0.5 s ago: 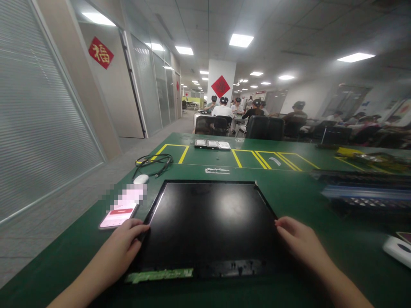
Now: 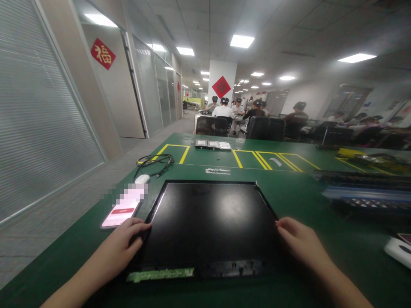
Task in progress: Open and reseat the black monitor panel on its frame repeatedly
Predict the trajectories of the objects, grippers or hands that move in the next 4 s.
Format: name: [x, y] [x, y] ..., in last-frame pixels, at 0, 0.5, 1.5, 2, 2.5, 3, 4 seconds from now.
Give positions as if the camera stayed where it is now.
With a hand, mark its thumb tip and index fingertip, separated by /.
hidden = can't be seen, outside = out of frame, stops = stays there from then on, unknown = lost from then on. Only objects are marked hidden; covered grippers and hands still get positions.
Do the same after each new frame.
left hand: [141, 235]/[153, 228] [143, 257]/[158, 233] [143, 257]/[161, 241] [151, 245]/[158, 231] [142, 237]/[156, 218] [146, 222]/[146, 207] [154, 223]/[149, 214]
right hand: [278, 227]/[276, 230] [279, 227]/[275, 230] [278, 226]/[276, 230] [280, 225]/[278, 228] [282, 225]/[278, 221] [279, 226]/[275, 224] [280, 227]/[275, 225]

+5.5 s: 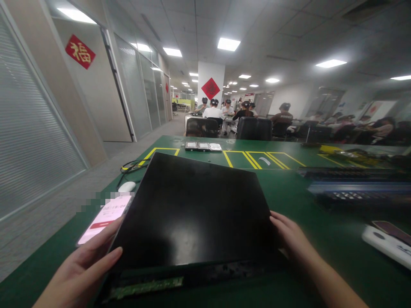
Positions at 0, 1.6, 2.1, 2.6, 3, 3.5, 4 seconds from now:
black monitor panel: [198, 209] [306, 217] [299, 208] [293, 204] stops
left hand: [123, 243]/[126, 217] [140, 261]/[152, 239] stops
right hand: [271, 215]/[265, 212] [312, 216]/[324, 214] [299, 217]/[304, 214] [292, 215]/[296, 212] [293, 215]/[296, 211] [293, 214]/[295, 209] [295, 211]/[297, 207]

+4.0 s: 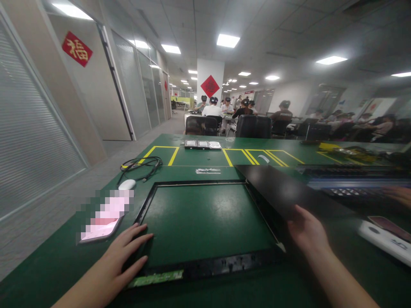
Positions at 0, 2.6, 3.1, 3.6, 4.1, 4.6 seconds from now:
black monitor panel: [292, 199] [194, 212] [193, 210] [196, 212] stops
right hand: [293, 207]/[295, 203] [268, 216]/[266, 207] [269, 214]/[265, 205] [272, 214]/[270, 208] [270, 214]/[270, 211] [269, 214]/[269, 215]

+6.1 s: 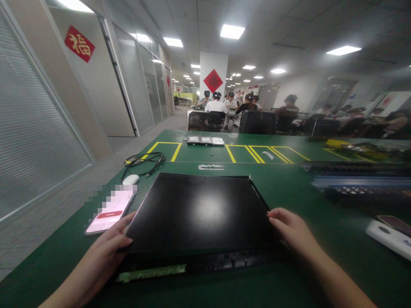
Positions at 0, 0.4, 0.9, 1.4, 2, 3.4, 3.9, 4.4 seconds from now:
left hand: [135, 232]/[142, 211] [139, 226]/[143, 212] [143, 227]/[143, 209] [141, 229]/[142, 209] [142, 229]/[142, 210] [146, 232]/[140, 210] stops

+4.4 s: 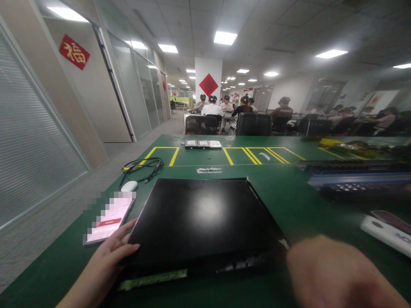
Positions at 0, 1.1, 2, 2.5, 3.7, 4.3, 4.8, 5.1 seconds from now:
left hand: [147, 240]/[140, 216] [142, 232]/[143, 217] [143, 230]/[142, 217] [144, 234]/[141, 217] [147, 240]/[142, 219] [146, 235]/[141, 217] [145, 234]/[141, 215] [141, 233]/[141, 216]
right hand: [322, 303]/outside [271, 221]/[263, 214] stops

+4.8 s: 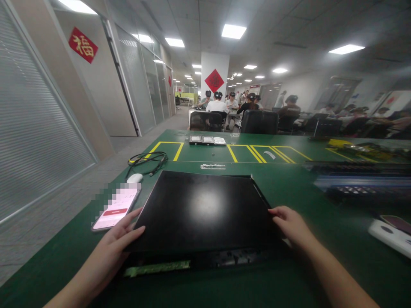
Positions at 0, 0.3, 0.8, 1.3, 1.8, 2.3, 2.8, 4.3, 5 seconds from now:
left hand: [149, 224]/[146, 206] [146, 223]/[146, 207] [146, 231]/[147, 216] [146, 233]/[148, 220] [146, 233]/[149, 216] [142, 255]/[155, 237] [141, 257]/[153, 242] [143, 256]/[154, 249] [144, 258]/[152, 250]

